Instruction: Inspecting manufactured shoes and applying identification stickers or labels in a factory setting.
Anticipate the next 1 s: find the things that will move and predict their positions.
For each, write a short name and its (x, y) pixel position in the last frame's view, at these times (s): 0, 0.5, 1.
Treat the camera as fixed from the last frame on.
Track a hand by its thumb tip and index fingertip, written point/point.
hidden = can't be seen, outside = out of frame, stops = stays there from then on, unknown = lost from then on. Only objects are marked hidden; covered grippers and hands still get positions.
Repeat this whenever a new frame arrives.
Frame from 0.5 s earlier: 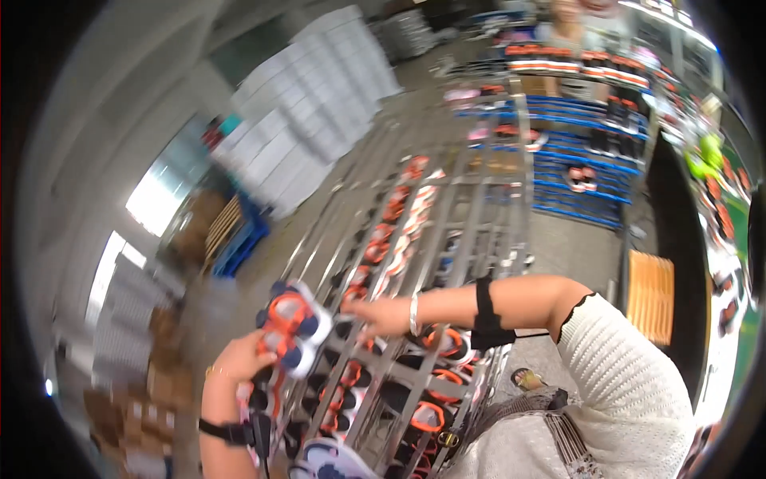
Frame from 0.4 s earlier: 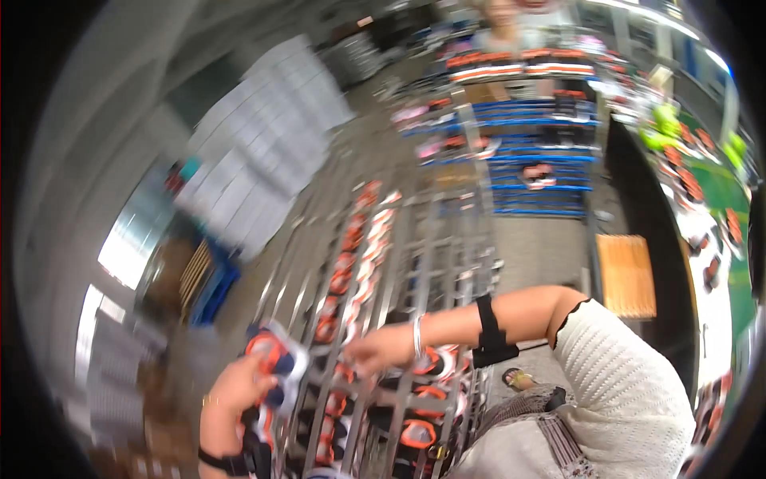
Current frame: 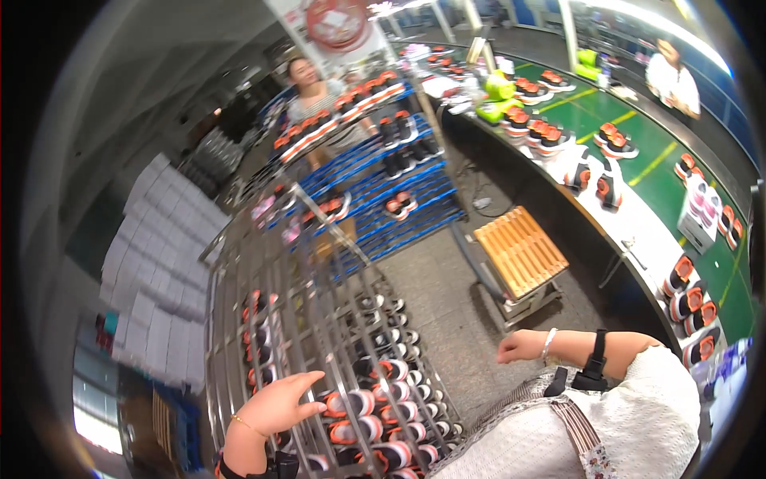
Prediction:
left hand: (325, 409)/(320, 375) (502, 281)/(495, 271) (535, 264)/(530, 267)
right hand: (493, 361)/(500, 363) (604, 293)/(601, 292) (636, 255)/(631, 264)

